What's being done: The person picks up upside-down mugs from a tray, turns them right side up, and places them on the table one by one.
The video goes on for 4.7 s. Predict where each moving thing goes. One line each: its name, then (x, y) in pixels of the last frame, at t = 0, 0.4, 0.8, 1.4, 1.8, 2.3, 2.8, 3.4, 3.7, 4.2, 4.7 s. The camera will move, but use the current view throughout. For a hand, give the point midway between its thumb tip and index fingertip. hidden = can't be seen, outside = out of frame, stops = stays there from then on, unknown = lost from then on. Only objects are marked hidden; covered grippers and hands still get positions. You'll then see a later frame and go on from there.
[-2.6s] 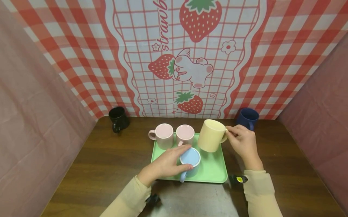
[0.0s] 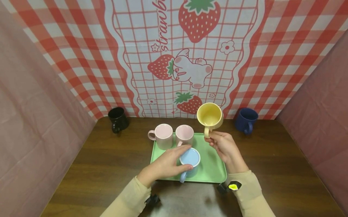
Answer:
yellow mug: (210, 116) (207, 118) (205, 118) (204, 119) (205, 119) (205, 120) (204, 120) (203, 120) (200, 118) (190, 115) (172, 105)
left hand: (195, 155) (195, 156) (195, 156) (193, 150) (189, 142) (192, 132) (204, 134) (205, 136) (203, 135) (192, 130) (174, 120)
right hand: (210, 133) (207, 134) (206, 135) (204, 135) (205, 135) (205, 135) (204, 134) (203, 135) (200, 137) (193, 140) (189, 158)

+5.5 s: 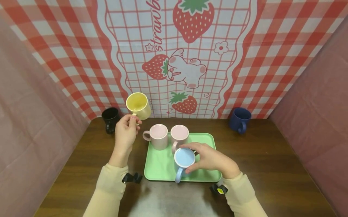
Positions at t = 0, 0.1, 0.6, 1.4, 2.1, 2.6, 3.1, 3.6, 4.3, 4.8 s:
yellow mug: (139, 106) (137, 107) (134, 111) (135, 115) (136, 119) (138, 120) stops
left hand: (141, 118) (139, 118) (135, 121) (137, 123) (138, 126) (139, 127) stops

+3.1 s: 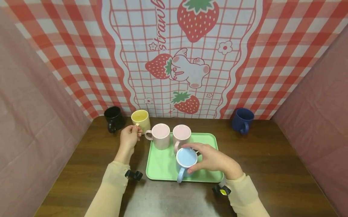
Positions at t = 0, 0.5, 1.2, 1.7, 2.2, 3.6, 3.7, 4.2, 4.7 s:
left hand: (142, 127) (143, 128) (144, 129) (143, 128) (140, 127) (146, 122) (148, 123) (153, 131) (153, 134)

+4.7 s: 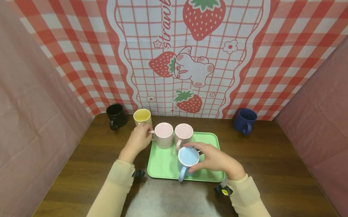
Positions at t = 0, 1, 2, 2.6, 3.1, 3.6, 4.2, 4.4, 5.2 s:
pink mug: (164, 135) (164, 136) (159, 122) (153, 116) (164, 119) (170, 120) (171, 120) (173, 121) (179, 125)
left hand: (155, 133) (156, 130) (150, 120) (156, 125) (165, 128) (174, 131) (178, 133) (179, 133) (187, 140)
right hand: (190, 158) (190, 158) (190, 158) (190, 158) (190, 158) (190, 157) (194, 142) (194, 140) (184, 144)

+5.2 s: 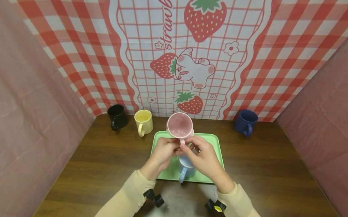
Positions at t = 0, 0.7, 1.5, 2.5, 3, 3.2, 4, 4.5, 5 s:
pink mug: (179, 125) (180, 131) (183, 128) (187, 126) (201, 120) (209, 116) (224, 116) (225, 119) (229, 120)
left hand: (187, 141) (188, 144) (190, 145) (196, 148) (190, 145) (189, 143) (193, 148) stops
right hand: (185, 145) (183, 148) (185, 146) (194, 142) (209, 134) (216, 130) (231, 126) (233, 127) (236, 128)

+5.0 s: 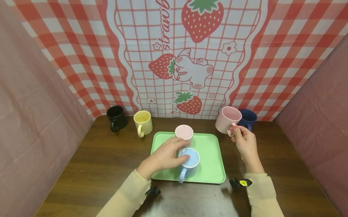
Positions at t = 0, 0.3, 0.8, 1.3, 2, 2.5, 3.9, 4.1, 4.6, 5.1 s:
pink mug: (228, 120) (229, 121) (227, 123) (222, 124) (221, 121) stops
left hand: (193, 150) (195, 155) (196, 157) (197, 157) (197, 157) (197, 157) (199, 156) (198, 156) (196, 154) (192, 150)
right hand: (235, 127) (235, 128) (232, 130) (227, 131) (224, 129) (225, 129) (214, 157) (210, 170) (199, 180) (205, 174)

